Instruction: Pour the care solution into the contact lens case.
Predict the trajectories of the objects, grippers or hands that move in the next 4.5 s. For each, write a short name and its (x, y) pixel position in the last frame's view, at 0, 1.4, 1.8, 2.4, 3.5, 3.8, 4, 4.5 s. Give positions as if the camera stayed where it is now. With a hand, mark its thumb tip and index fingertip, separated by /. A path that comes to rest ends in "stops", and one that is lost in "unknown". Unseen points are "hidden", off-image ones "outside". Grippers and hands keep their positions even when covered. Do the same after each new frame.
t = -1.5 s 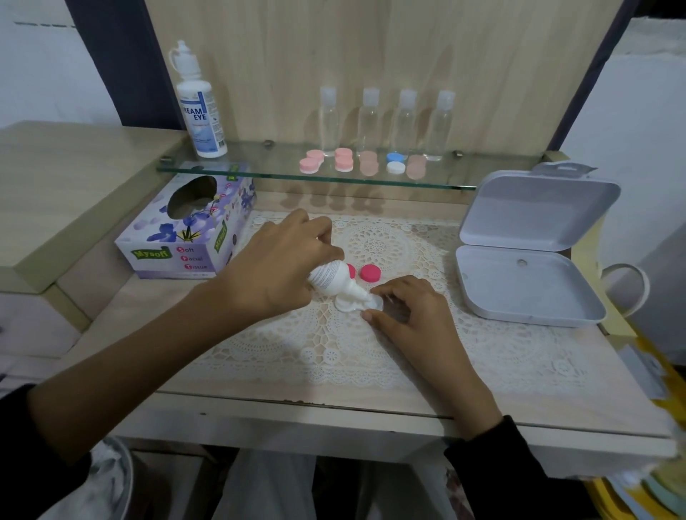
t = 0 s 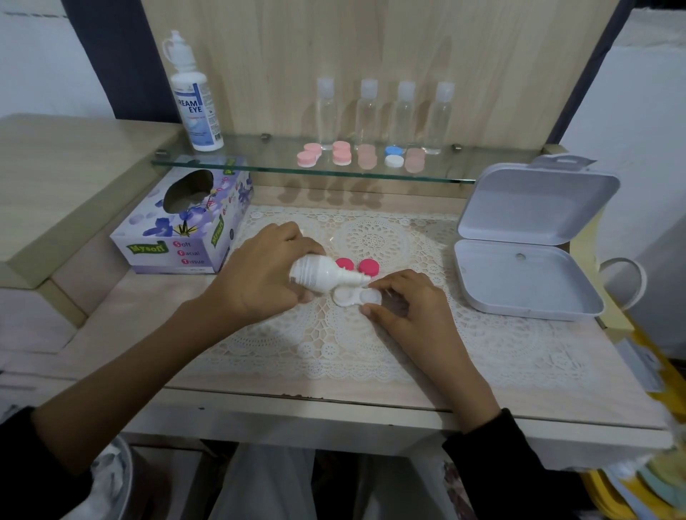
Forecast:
small white solution bottle: (315, 273) (274, 253) stops
red lens case cap: (344, 265) (345, 269) (337, 273) (343, 294) stops
left hand: (315, 294)/(325, 251) (328, 280)/(360, 254) (330, 274)/(348, 257) (348, 295)/(356, 277) (342, 299)/(355, 279) (352, 300)/(346, 273) (341, 299)/(353, 272) (351, 300)/(349, 265)

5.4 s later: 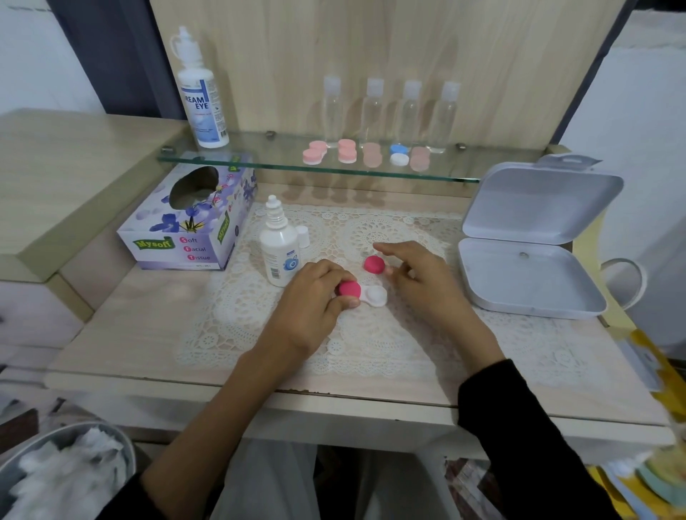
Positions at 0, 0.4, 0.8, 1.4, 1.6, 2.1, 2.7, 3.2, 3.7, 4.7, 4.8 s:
white contact lens case base: (363, 294) (362, 294) (362, 294) (362, 295) (362, 295) (363, 295) (362, 295) (363, 296) (363, 296) (382, 278) (385, 274)
red lens case cap: (349, 289) (348, 289) (348, 289) (349, 289) (348, 289) (348, 289) (348, 290) (349, 289) (349, 289) (373, 266) (376, 261)
red lens case cap: (374, 264) (381, 269) (376, 292) (376, 293) (376, 294) (376, 293) (376, 294) (377, 294) (377, 293) (391, 281) (395, 278)
left hand: (357, 295)/(353, 276) (357, 297)/(353, 279) (358, 296)/(354, 278) (356, 297)/(353, 278) (356, 295)/(353, 278) (356, 296)/(353, 278) (356, 295)/(353, 277) (357, 295)/(353, 277) (358, 296)/(354, 277) (363, 291)/(346, 250) (363, 290)/(346, 250)
right hand: (387, 265)/(373, 243) (381, 270)/(368, 255) (378, 297)/(361, 282) (361, 300)/(372, 289) (353, 306)/(373, 272) (363, 304)/(367, 276) (354, 308)/(379, 288) (359, 304)/(368, 282) (363, 302)/(375, 293) (379, 284)/(388, 279) (382, 279)/(391, 274)

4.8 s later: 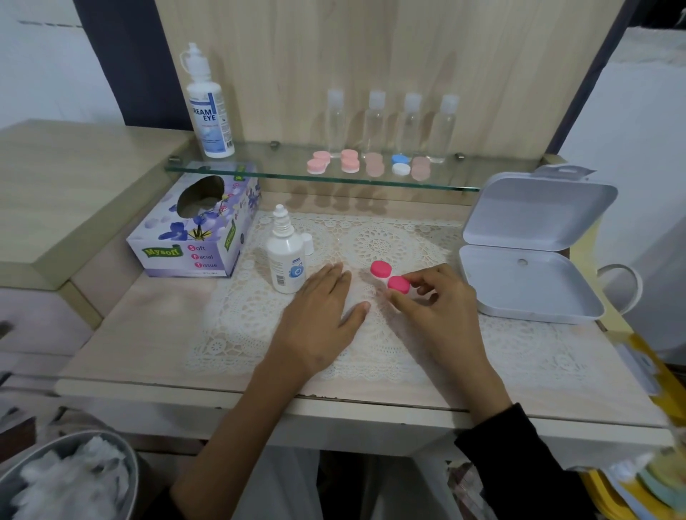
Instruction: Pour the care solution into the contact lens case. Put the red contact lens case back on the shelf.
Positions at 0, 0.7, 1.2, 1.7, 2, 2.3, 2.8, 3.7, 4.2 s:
small white solution bottle: (285, 257) (285, 257) (285, 257) (285, 257) (285, 257) (285, 257) (291, 253) (340, 269) (339, 270)
white bottle cap: (307, 243) (307, 243) (307, 243) (307, 243) (307, 243) (307, 243) (316, 236) (342, 217) (343, 225)
white contact lens case base: (389, 280) (445, 185) (445, 174) stops
red lens case cap: (381, 268) (442, 174) (443, 167) stops
red lens case cap: (399, 284) (448, 191) (447, 178) stops
left hand: (368, 296)/(350, 257) (366, 298)/(350, 265) (365, 297)/(350, 263) (366, 297)/(350, 263) (365, 296)/(350, 263) (338, 271)/(344, 266) (300, 258)/(260, 231) (348, 278)/(341, 238) (344, 279)/(341, 242)
right hand: (385, 286)/(394, 281) (437, 191)/(452, 192) (433, 176)/(447, 187) (445, 178)/(443, 166) (442, 177)/(443, 158) (371, 213)/(371, 201) (320, 252)/(301, 237) (345, 211)/(324, 193) (338, 234)/(333, 209)

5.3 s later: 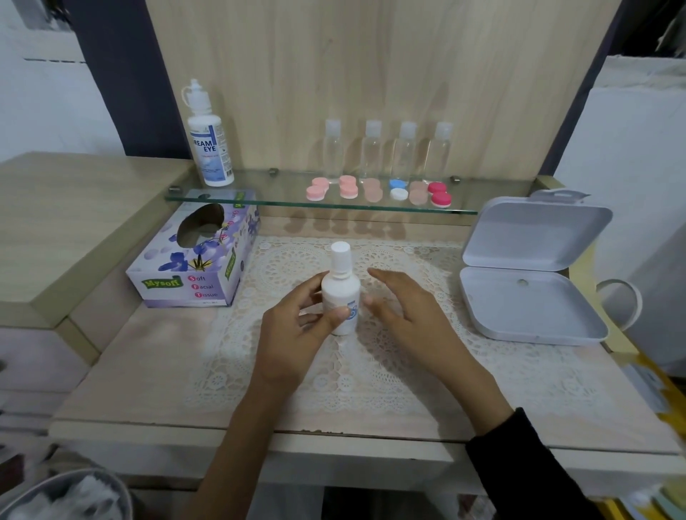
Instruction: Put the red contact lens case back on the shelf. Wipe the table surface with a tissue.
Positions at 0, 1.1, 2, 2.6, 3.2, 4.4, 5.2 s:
small white solution bottle: (341, 297) (279, 159) (287, 150) stops
white bottle cap: (341, 256) (270, 105) (283, 108) stops
white tissue: hidden hidden hidden hidden hidden (200, 220) (299, 236)
left hand: (346, 308)/(333, 269) (292, 167)/(266, 147) (298, 154)/(273, 144) (285, 163)/(261, 149) (206, 230)/(214, 227) (181, 191)/(183, 178) (281, 201)/(286, 183)
right hand: (366, 291)/(367, 266) (374, 327)/(376, 296) stops

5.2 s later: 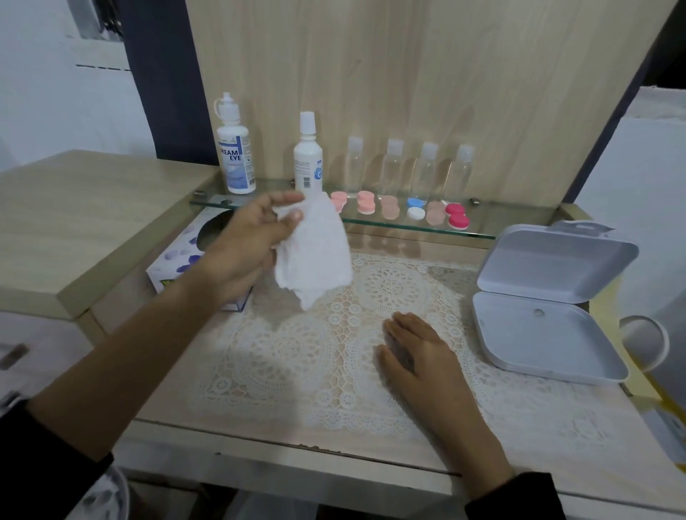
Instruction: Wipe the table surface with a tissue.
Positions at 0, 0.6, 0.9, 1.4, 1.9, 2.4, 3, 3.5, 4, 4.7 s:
white tissue: (313, 249) (345, 347) (344, 345) (327, 339) (348, 336) (350, 305) (368, 286) (333, 305) (318, 290) (400, 303)
left hand: (298, 214)/(305, 197) (335, 301)/(343, 291) (294, 338)/(296, 308) (276, 353)/(280, 308) (274, 353)/(277, 305) (277, 353)/(272, 320) (277, 354)/(271, 328) stops
right hand: (379, 346)/(384, 316) (382, 347)/(385, 317) (381, 341)/(386, 309) (320, 339)/(331, 299) (311, 372)/(321, 322) (309, 330)/(323, 293) (327, 300)/(343, 275) (304, 343)/(304, 302) (277, 317)/(288, 284) (359, 319)/(370, 289)

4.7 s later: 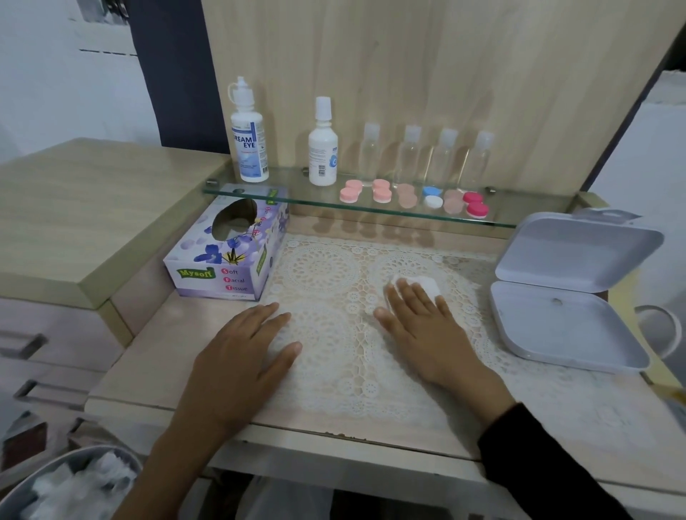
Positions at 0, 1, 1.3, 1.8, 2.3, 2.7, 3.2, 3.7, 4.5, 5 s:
white tissue: (417, 293) (444, 353) (519, 379) (487, 362) (395, 260) (318, 286) (340, 348) (360, 395) (238, 389) (58, 464)
left hand: (298, 345)/(289, 316) (296, 345)/(291, 313) (295, 346)/(289, 316) (296, 346)/(289, 315) (296, 345)/(288, 313) (293, 345)/(286, 317) (295, 345)/(288, 311) (287, 342)/(284, 318) (133, 364)/(151, 335) outside
right hand: (379, 309)/(386, 279) (417, 398)/(409, 335) (501, 432)/(472, 364) (457, 405)/(458, 337) (352, 274)/(371, 252) (299, 316)/(293, 286) (344, 352)/(313, 338) (355, 376)/(337, 371) (225, 369)/(218, 368) (37, 441)/(25, 440)

